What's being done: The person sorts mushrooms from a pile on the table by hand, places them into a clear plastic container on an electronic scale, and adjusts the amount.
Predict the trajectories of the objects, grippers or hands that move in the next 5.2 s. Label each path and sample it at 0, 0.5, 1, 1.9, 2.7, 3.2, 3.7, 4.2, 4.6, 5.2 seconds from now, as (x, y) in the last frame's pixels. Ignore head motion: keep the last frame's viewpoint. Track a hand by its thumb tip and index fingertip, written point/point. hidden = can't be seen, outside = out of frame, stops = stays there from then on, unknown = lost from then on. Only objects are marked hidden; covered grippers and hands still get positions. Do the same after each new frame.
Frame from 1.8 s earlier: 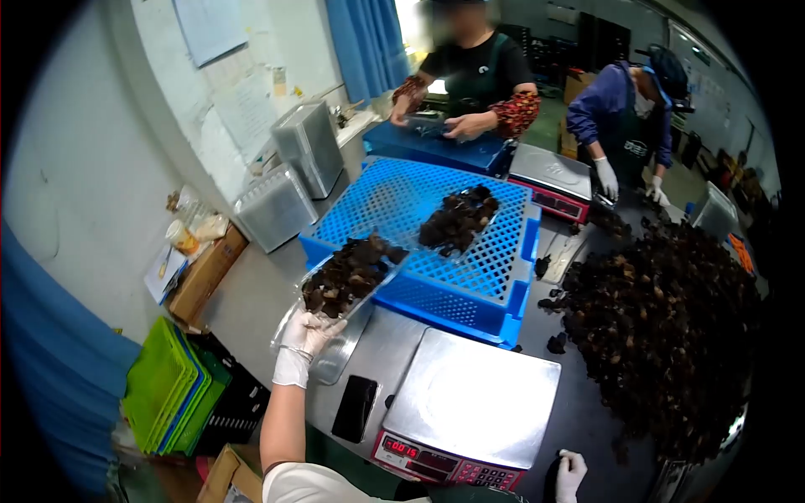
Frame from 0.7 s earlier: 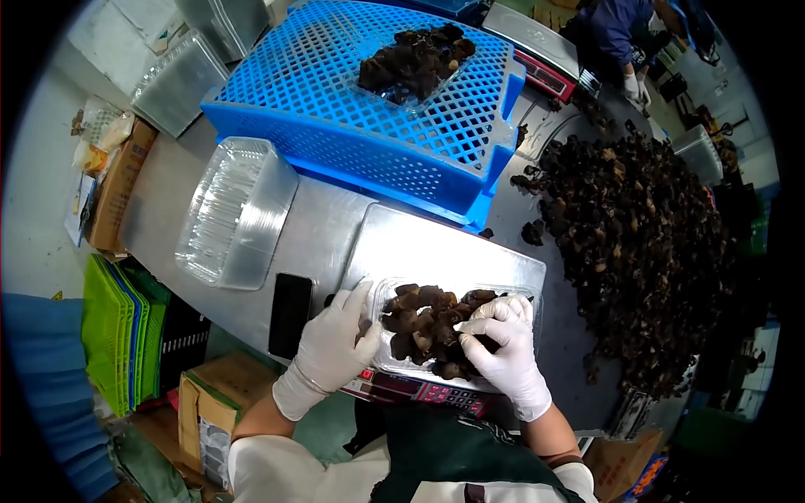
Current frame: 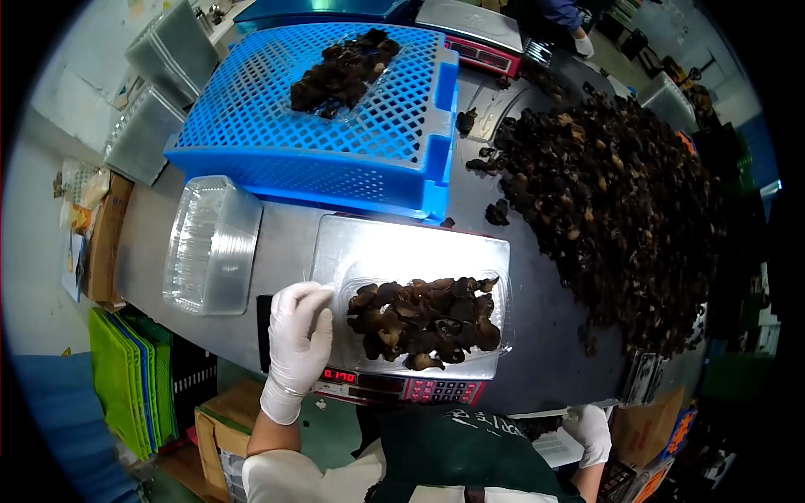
left hand: (322, 315)/(329, 291) (385, 351)/(383, 339) (379, 358)/(379, 352) (423, 296)/(424, 281) (397, 338)/(407, 331) (316, 310)/(319, 306) (402, 316)/(402, 286) (394, 336)/(389, 300) (321, 319)/(319, 290) (341, 332)/(321, 297)
right hand: (566, 427)/(569, 425) (520, 380)/(521, 365) (514, 376)/(515, 364) (526, 400)/(530, 380) (521, 398)/(525, 378) (519, 397)/(522, 376) (512, 362)/(524, 330) (571, 287)/(586, 276) (571, 288)/(560, 281) (422, 338)/(427, 297)

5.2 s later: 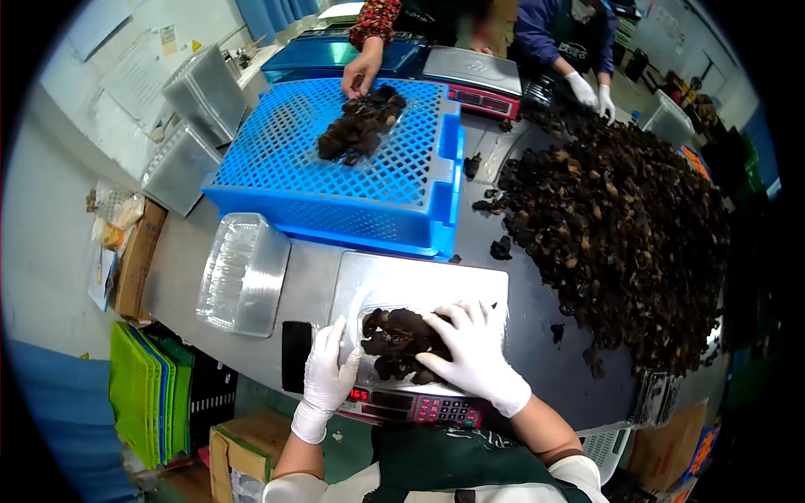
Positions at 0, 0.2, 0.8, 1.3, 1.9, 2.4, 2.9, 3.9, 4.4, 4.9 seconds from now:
clear plastic container filled with mushrooms: (428, 345) (427, 341) (416, 299) (348, 165) (306, 112) stops
empty clear plastic container: (243, 274) (243, 274) (243, 274) (243, 274) (241, 270) (238, 261) (246, 265) (409, 339) (414, 333) (414, 333)
left hand: (356, 350)/(340, 318) (360, 364)/(344, 334) (346, 319)/(341, 295) (299, 197)/(294, 187) (264, 247)/(248, 231) (235, 261)/(235, 259) (254, 280)/(246, 271) (457, 387)/(469, 364) (581, 280)/(586, 251) (542, 392)/(553, 375)
right hand: (425, 354)/(429, 318) (493, 336)/(502, 310) (500, 304)/(497, 283) (451, 213)/(450, 200) (546, 329)/(541, 320) (515, 403)/(508, 393) (551, 396)/(575, 379) (593, 334)/(608, 312) (631, 342)/(647, 330) (589, 382)/(596, 363)

